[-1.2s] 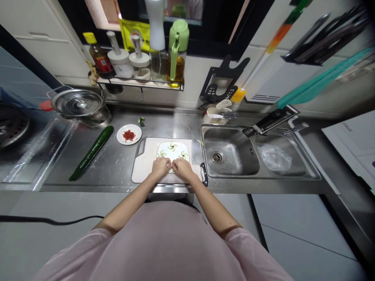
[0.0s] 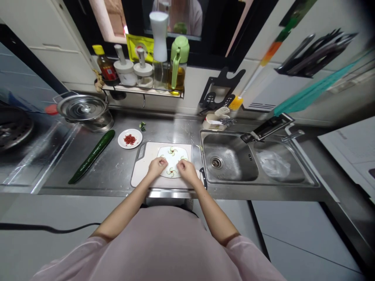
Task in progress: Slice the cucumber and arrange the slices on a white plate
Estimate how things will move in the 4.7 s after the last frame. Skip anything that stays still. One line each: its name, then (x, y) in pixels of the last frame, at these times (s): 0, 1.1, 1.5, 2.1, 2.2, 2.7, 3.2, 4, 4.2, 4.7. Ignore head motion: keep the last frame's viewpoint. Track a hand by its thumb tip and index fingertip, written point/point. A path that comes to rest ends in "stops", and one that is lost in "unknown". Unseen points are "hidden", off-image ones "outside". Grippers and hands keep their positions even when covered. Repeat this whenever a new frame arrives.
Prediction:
left hand: (166, 163)/(166, 163) (129, 142)/(130, 142) (132, 143)/(130, 143) (133, 140)/(132, 141) (137, 140)/(135, 140) (158, 147)/(157, 145) (161, 152)/(160, 150) (163, 154)/(161, 152) (164, 154)/(162, 152) (158, 155)/(157, 153)
right hand: (179, 164)/(178, 166) (193, 161)/(193, 162) (194, 161)/(193, 162) (192, 161)/(191, 162) (190, 160)/(190, 161) (165, 154)/(164, 156) stops

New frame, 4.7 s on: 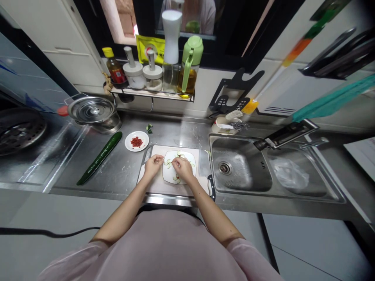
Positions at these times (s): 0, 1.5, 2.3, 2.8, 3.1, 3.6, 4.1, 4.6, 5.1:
right hand: (174, 162)/(172, 164) (171, 163)/(170, 164) (170, 163)/(171, 162) (170, 162)/(170, 163) (173, 161)/(172, 162) (172, 161)/(172, 163) (191, 155)/(189, 156) (196, 178)/(196, 173) (194, 178)/(194, 173)

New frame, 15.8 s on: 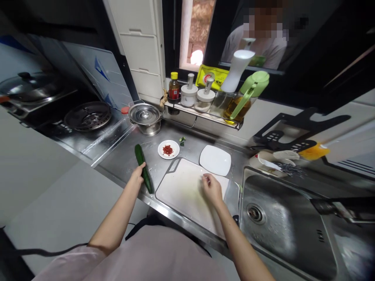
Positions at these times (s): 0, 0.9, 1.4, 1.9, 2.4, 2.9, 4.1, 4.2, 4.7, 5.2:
long green cucumber: (144, 168) (160, 184) stops
black-handled kitchen knife: (233, 205) (233, 205) (233, 205) (231, 208) (228, 211) (194, 197) (190, 197) (191, 198) (190, 195) (189, 191)
left hand: (147, 162)/(146, 165) (165, 187)/(165, 188) (183, 196)/(186, 192) (185, 193)/(187, 189) (187, 193)/(187, 189) stops
right hand: (204, 177)/(202, 176) (190, 193)/(187, 191) (201, 194)/(198, 190) (231, 219)/(238, 214) (228, 219)/(229, 215) (197, 215)/(196, 210) (192, 216)/(191, 206) (192, 216)/(191, 206) (190, 212)/(190, 204) (189, 207)/(189, 199)

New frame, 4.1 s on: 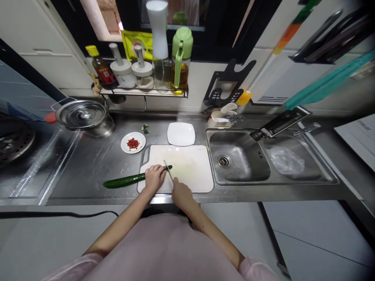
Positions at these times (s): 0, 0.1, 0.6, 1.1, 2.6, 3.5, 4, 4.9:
long green cucumber: (137, 178) (137, 178) (137, 178) (137, 178) (136, 170) (136, 170) (137, 172) (138, 180)
black-handled kitchen knife: (171, 175) (171, 175) (169, 173) (168, 171) (192, 172) (187, 169) (182, 172) (172, 171)
cucumber end piece: hidden hidden (170, 167) (170, 167) (155, 141) (151, 135) stops
left hand: (166, 171)/(166, 168) (166, 170)/(166, 168) (166, 171)/(166, 168) (166, 171)/(166, 168) (155, 142)/(154, 139) (162, 166)/(162, 162) (161, 171)/(163, 165) (162, 170)/(166, 165)
right hand: (177, 189)/(174, 181) (177, 189)/(174, 181) (174, 187)/(172, 181) (172, 183)/(170, 177) (193, 177)/(190, 176) (190, 174)/(187, 173) (185, 178)/(183, 176) (176, 182)/(175, 179)

